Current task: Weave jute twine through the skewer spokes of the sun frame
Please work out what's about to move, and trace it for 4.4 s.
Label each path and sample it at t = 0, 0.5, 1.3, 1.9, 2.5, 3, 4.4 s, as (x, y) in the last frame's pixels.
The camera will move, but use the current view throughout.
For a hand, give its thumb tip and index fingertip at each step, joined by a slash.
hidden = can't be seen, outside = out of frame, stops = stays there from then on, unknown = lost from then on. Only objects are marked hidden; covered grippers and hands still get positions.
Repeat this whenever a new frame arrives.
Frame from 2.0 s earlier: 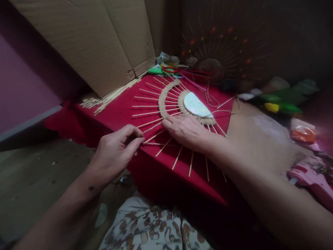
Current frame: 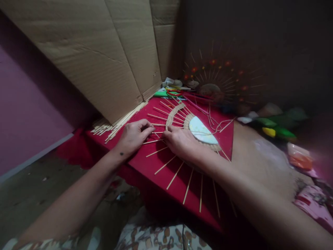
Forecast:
jute twine strand: (156, 129) (149, 144) (156, 132) (161, 120) (153, 126) (149, 128) (162, 119)
left hand: (154, 129)/(153, 131) (145, 140)/(144, 143) (153, 126)/(153, 130) (160, 117)/(159, 118) (149, 121)/(150, 121) (142, 121)/(144, 122) (162, 113)/(166, 113)
right hand: (166, 138)/(164, 139) (166, 139)/(164, 140) (171, 135)/(166, 135) (167, 140)/(162, 139) (168, 139)/(162, 132) (165, 139)/(161, 137) (165, 139)/(161, 137)

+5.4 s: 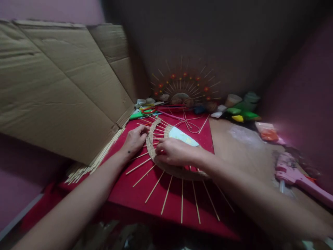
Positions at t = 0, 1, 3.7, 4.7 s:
skewer sun frame with white half-disc: (176, 147) (183, 144) hidden (184, 142)
jute twine strand: (148, 136) (155, 139) (173, 142) (152, 134)
left hand: (147, 134)/(150, 132) (156, 142)/(155, 138) unknown
right hand: (159, 156)/(159, 158) (201, 135)/(196, 131) (179, 140)/(175, 155) (177, 158)/(172, 158)

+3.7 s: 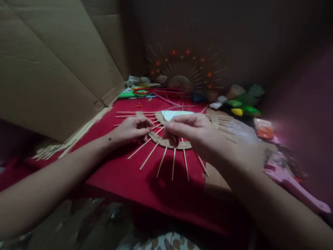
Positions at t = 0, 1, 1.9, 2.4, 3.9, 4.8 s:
jute twine strand: (158, 126) (139, 117) (134, 124) (129, 134) (132, 116) (120, 128)
right hand: (164, 124)/(159, 141) (164, 146)/(159, 146) (146, 134)/(141, 135) (143, 135)/(142, 135) (143, 136)/(140, 133) (149, 136)/(146, 139)

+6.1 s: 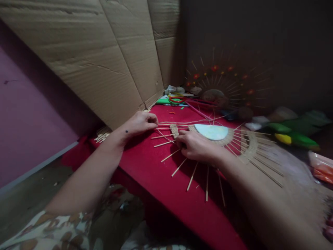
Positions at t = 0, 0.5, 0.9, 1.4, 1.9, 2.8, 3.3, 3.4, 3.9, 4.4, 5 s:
skewer sun frame with white half-disc: (209, 142) (209, 142) (208, 144) (210, 145) (210, 146) (211, 146) (211, 147) (211, 148) (211, 147) (211, 147) (212, 149)
jute twine strand: (159, 130) (168, 129) (169, 130) (165, 130) (156, 137) (149, 145) (154, 136) (159, 131) (170, 125) (171, 137) (165, 141)
left hand: (156, 127)/(156, 128) (167, 128)/(166, 129) (169, 129)/(168, 129) (164, 130)/(164, 129) (151, 135)/(152, 135) (143, 144)/(142, 149) (152, 134)/(151, 136) (157, 130)/(157, 133) (174, 125)/(172, 126) (169, 139)/(171, 135) (167, 145)/(166, 145)
right hand: (184, 148)/(181, 150) (192, 157)/(188, 163) (179, 141)/(175, 145) (172, 141)/(169, 142) (169, 144)/(167, 144) (170, 143)/(168, 143) (171, 146)/(168, 146) (173, 146)/(168, 145) (180, 140)/(173, 136) (169, 140)/(166, 142) (165, 145)/(163, 147)

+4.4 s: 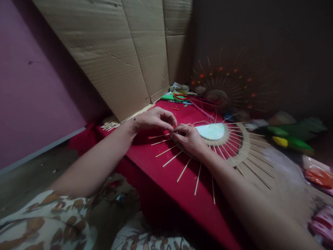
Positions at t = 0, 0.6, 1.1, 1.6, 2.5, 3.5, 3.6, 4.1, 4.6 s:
jute twine strand: (174, 130) (168, 133) (163, 139) (159, 140) (157, 140) (168, 141) (171, 139) (176, 140) (166, 138)
left hand: (173, 131)/(174, 128) (170, 138)/(168, 138) (161, 142)/(162, 144) (153, 146)/(157, 149) (150, 150)/(152, 152) (165, 146)/(164, 148) (168, 142)/(166, 146) (174, 146)/(172, 148) (160, 137)/(159, 138)
right hand: (172, 133)/(169, 135) (169, 136)/(166, 138) (170, 144)/(163, 143) (169, 139)/(165, 140) (171, 140)/(166, 140) (169, 144)/(165, 144) (167, 149)/(165, 145) (169, 149)/(169, 147) (172, 141)/(172, 149)

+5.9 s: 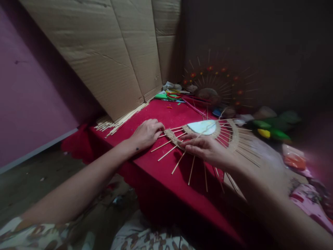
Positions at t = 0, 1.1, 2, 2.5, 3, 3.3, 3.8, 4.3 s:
jute twine strand: (185, 144) (174, 171) (227, 166) (195, 178) (171, 156) (163, 160) (169, 161) (191, 155)
ball of jute twine: (228, 112) (228, 115) (209, 114) stops
left hand: (161, 131)/(163, 132) (170, 148)/(171, 150) (169, 147)/(170, 151) (169, 147)/(170, 150) (165, 146)/(168, 147) (167, 147)/(169, 149) (165, 146)/(168, 148) (161, 137)/(164, 136)
right hand: (184, 147)/(178, 150) (174, 176)/(166, 167) (234, 161)/(233, 167) (202, 155)/(199, 152) (176, 158)/(173, 160) (167, 165)/(161, 166) (175, 166)/(174, 172) (196, 157)/(193, 158)

